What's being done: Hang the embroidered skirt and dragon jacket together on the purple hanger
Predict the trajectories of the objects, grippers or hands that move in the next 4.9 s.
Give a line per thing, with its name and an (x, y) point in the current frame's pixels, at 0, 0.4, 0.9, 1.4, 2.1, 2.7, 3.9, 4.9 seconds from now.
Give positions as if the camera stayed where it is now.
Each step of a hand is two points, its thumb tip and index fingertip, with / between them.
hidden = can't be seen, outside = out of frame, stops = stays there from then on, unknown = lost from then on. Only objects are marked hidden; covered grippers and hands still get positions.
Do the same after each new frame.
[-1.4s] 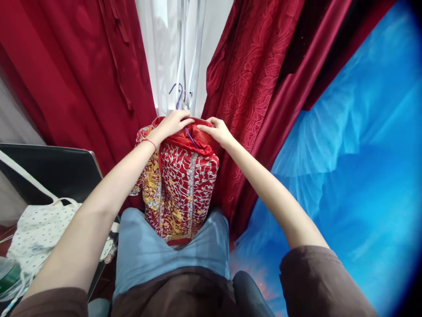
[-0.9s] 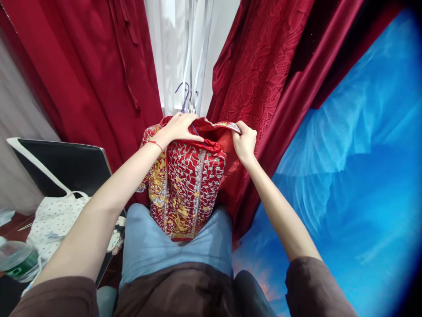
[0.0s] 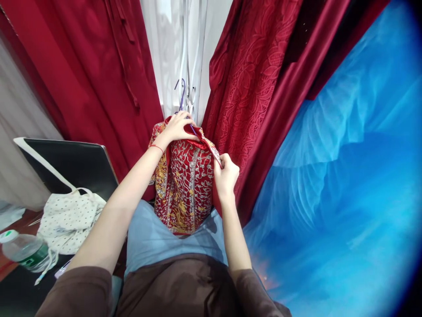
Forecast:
red and gold dragon jacket: (164, 166) (159, 158) (194, 156) (190, 161) (184, 163) (177, 156) (177, 159) (182, 159)
purple hanger: (182, 104) (183, 107) (182, 104) (183, 98) (182, 95) (184, 109) stops
left hand: (198, 139)/(196, 130) (203, 130)/(199, 120) (190, 120)/(194, 118) (200, 114)/(194, 115) (196, 113)/(192, 114) (190, 192)/(182, 189) (171, 198)/(172, 200) (180, 212)/(178, 210)
right hand: (216, 158)/(214, 162) (215, 137)/(213, 139) (202, 172)/(208, 167) (194, 162)/(189, 168) (171, 168)/(170, 166) (213, 174)/(213, 171) (202, 156)/(207, 150) (193, 203)/(195, 206)

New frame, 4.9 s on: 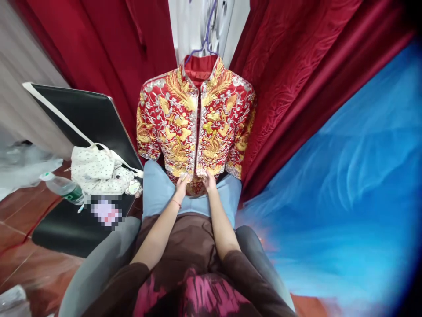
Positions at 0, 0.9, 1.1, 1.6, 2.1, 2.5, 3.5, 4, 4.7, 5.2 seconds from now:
right hand: (204, 169)/(206, 172) (200, 171)/(201, 172) (197, 174)/(199, 175) (194, 176)/(197, 176) (193, 178)/(195, 177) (193, 178)/(195, 177) (192, 177)/(195, 176) (194, 175)/(195, 177) (191, 176)/(191, 179) (191, 172)/(192, 175)

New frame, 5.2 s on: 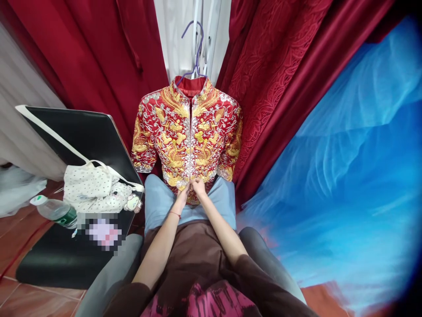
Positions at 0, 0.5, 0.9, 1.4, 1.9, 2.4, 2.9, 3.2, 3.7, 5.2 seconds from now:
left hand: (190, 183)/(188, 182) (192, 181)/(187, 182) (188, 165)/(186, 160) (191, 166)/(190, 164) (191, 169)/(191, 168) (175, 114)/(165, 105) (165, 83)/(162, 97) (167, 87)/(164, 98) (167, 93)/(161, 104) (169, 98)/(161, 105)
right hand: (190, 181)/(191, 184) (191, 165)/(192, 169) (189, 158)/(191, 163) (192, 111)/(190, 114) (191, 114)/(194, 125) (209, 100)/(222, 88) (221, 93)/(223, 102) (206, 98)/(215, 88) (205, 100)/(218, 89) (189, 108)/(192, 111)

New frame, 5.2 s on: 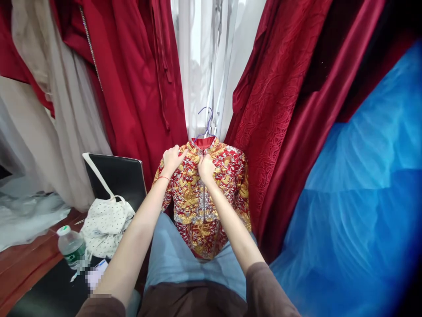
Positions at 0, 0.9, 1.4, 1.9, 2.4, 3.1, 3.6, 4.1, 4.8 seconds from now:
left hand: (185, 149)/(179, 153) (186, 149)/(179, 153) (187, 150)/(180, 153) (199, 155)/(182, 146) (195, 159)/(183, 149) (193, 161)/(183, 148) (199, 211)/(202, 206) (197, 198)/(196, 197) (179, 157)/(175, 145)
right hand: (200, 156)/(203, 158) (206, 200)/(206, 204) (204, 219)/(203, 221) (207, 160)/(206, 147) (209, 190)/(210, 186) (203, 215)/(205, 218) (199, 222)/(202, 225) (202, 221)/(207, 227) (210, 153)/(209, 150)

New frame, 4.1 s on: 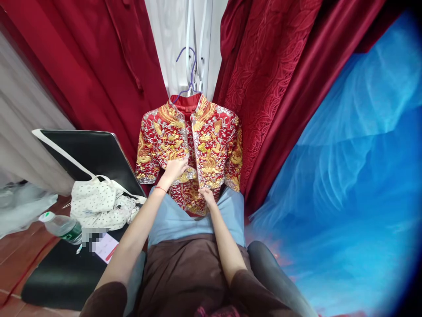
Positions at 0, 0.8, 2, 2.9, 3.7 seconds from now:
red and gold dragon jacket: (191, 145) (196, 151) (222, 162) (222, 170) (200, 194)
red embroidered skirt: (189, 194) (189, 194) (184, 160) (178, 160) (181, 156)
purple hanger: (191, 85) (191, 85) (189, 86) (187, 88) (184, 93)
left hand: (188, 167)/(187, 167) (162, 125)/(155, 110) (157, 117)/(156, 106) (151, 112)/(145, 113) (210, 202)/(204, 184)
right hand: (195, 188)/(200, 192) (197, 116)/(196, 113) (215, 115)/(219, 118) (245, 135)/(243, 130) (199, 173)/(202, 177)

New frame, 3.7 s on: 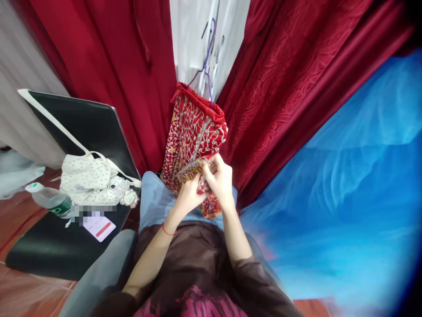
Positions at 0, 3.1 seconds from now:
red and gold dragon jacket: (201, 183) (222, 219)
left hand: (209, 193)/(205, 174) (198, 238)/(219, 196)

